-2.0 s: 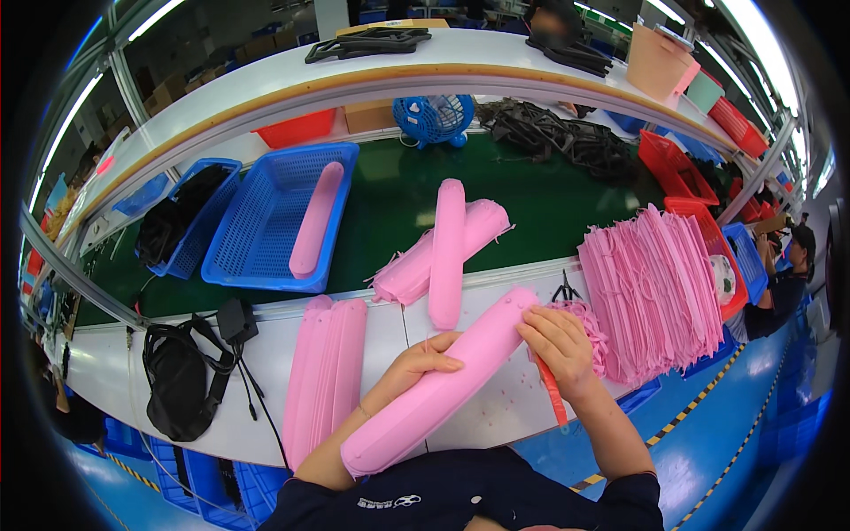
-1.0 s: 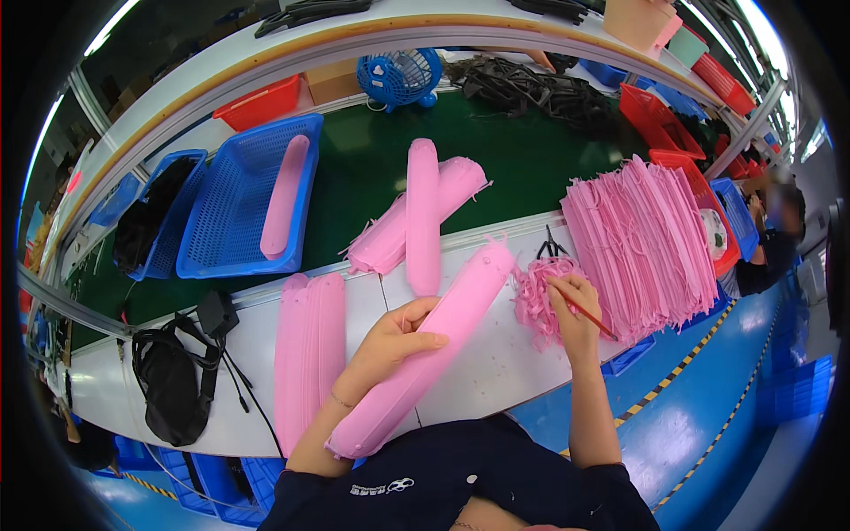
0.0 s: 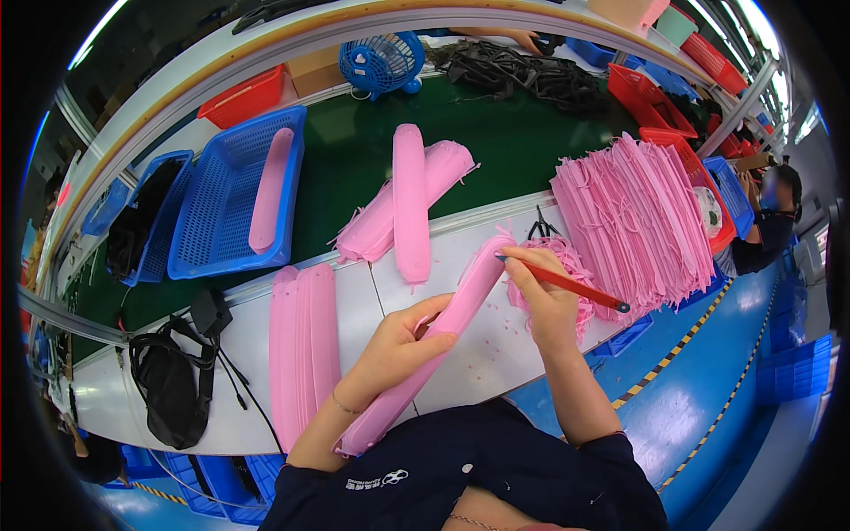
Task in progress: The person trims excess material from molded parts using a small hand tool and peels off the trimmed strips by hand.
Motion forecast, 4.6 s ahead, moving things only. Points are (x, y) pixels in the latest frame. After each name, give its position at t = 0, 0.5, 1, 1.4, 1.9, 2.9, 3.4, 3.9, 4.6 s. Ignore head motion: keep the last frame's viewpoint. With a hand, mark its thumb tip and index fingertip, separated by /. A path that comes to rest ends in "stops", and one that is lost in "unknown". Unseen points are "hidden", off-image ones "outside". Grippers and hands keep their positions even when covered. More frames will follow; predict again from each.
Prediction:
long pink molded part: (428, 348) (427, 349) (438, 343) (427, 351) (436, 349) (440, 338) (452, 332) (460, 307) (457, 307)
red trimming knife: (564, 283) (564, 281) (548, 303) (527, 341) (540, 337) (587, 278) (588, 263) (588, 276) (582, 283)
left hand: (456, 340)/(462, 302) (453, 341)/(460, 300) (457, 345)/(465, 303) (452, 344)/(462, 302) (463, 338)/(473, 303) (454, 325)/(465, 286) (455, 324)/(463, 289) (474, 333)/(453, 270) (470, 325)/(446, 263)
right hand: (512, 267)/(506, 252) (512, 264)/(505, 250) (506, 267)/(505, 252) (509, 283)/(501, 262) (521, 285)/(512, 264) (552, 260)/(551, 250) (558, 247)/(540, 230) (545, 254)/(534, 238) (545, 264)/(531, 245)

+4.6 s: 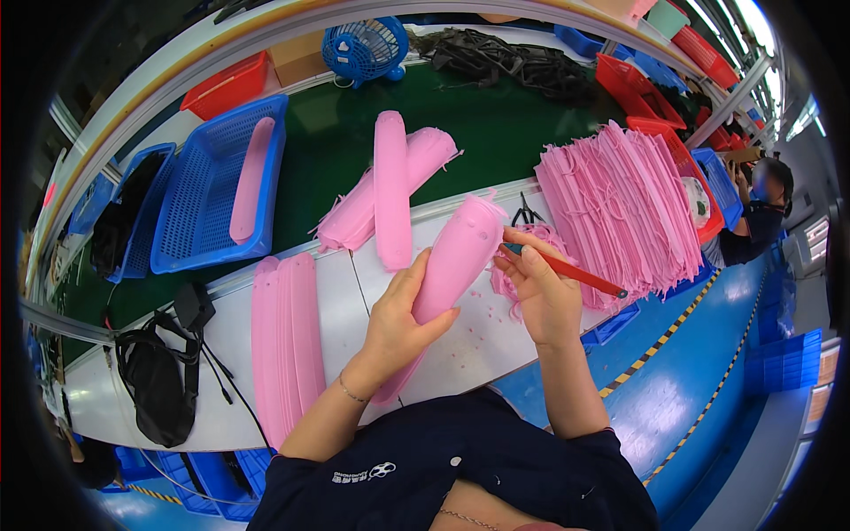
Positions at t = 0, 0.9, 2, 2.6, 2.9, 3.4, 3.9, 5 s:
long pink molded part: (438, 295) (440, 299) (261, 246) (279, 310) (309, 340) stops
long pink molded part: (392, 190) (392, 190) (392, 190) (392, 190) (392, 190) (392, 190) (406, 183) (427, 320)
red trimming knife: (567, 269) (583, 275) (548, 298) (611, 252) (503, 306) (548, 263) (548, 272) (583, 284)
left hand: (452, 314)/(427, 249) (442, 314)/(437, 262) (211, 210)/(238, 155) (303, 263)/(253, 237) (326, 312)/(282, 281) (363, 233)/(345, 210) (409, 174)/(398, 162) (434, 309)/(454, 268)
right hand: (528, 250)/(514, 230) (536, 236)/(531, 219) (501, 281)/(497, 277) (571, 249)/(581, 237) (480, 306)/(462, 301) (534, 251)/(519, 249) (527, 262)/(517, 257) (542, 262)/(542, 245)

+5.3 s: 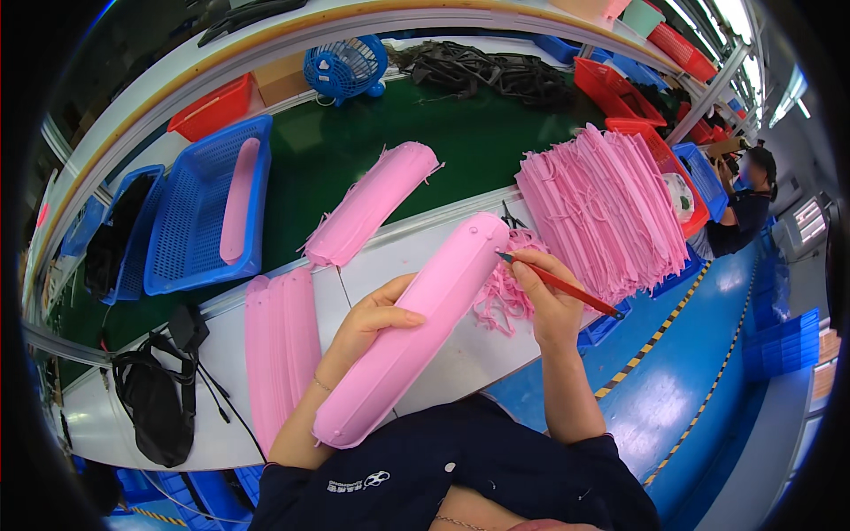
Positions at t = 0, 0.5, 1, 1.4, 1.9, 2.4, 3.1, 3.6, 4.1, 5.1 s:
long pink molded part: (414, 331) (412, 334) (401, 340) (411, 338) (423, 333) (423, 341) (432, 337) (432, 341) (420, 338) (437, 301)
red trimming knife: (562, 285) (561, 292) (535, 342) (581, 278) (569, 278) (558, 281) (506, 321) (506, 337) (521, 329) (558, 262)
left hand: (419, 320)/(438, 279) (418, 322)/(438, 281) (405, 317)/(433, 286) (394, 323)/(421, 292) (426, 326)/(440, 285) (438, 336)/(448, 292) (439, 337)/(446, 289) (405, 339)/(416, 291) (422, 328)/(435, 288) (446, 332)/(431, 267)
right hand: (519, 271)/(518, 253) (515, 273)/(512, 258) (510, 291)/(495, 271) (546, 248)/(547, 230) (529, 257)/(518, 243) (508, 263)/(497, 248) (488, 264)/(489, 248) (486, 282)/(476, 260) (497, 274)/(485, 255) (521, 244)/(504, 230)

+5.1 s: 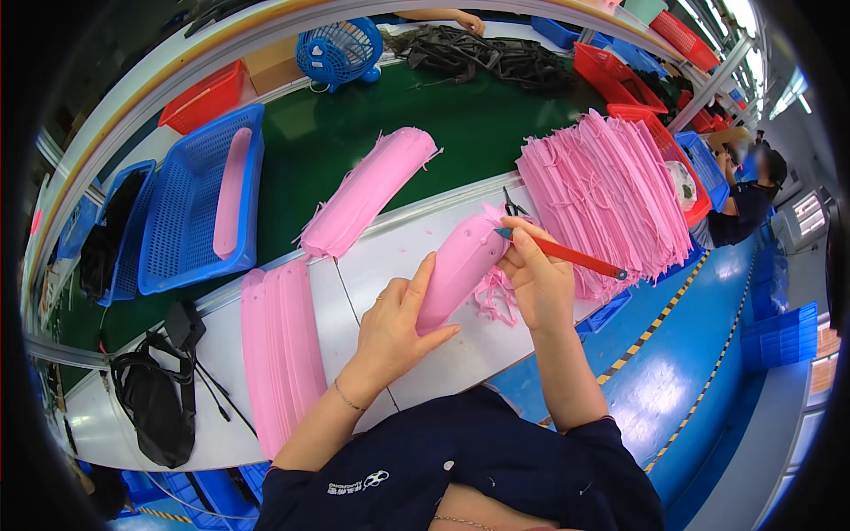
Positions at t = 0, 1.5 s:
long pink molded part: (438, 295) (252, 228)
red trimming knife: (563, 252) (545, 284)
left hand: (447, 324)/(431, 258) (173, 224)/(196, 170)
right hand: (525, 234)/(506, 219) (518, 273)/(514, 269)

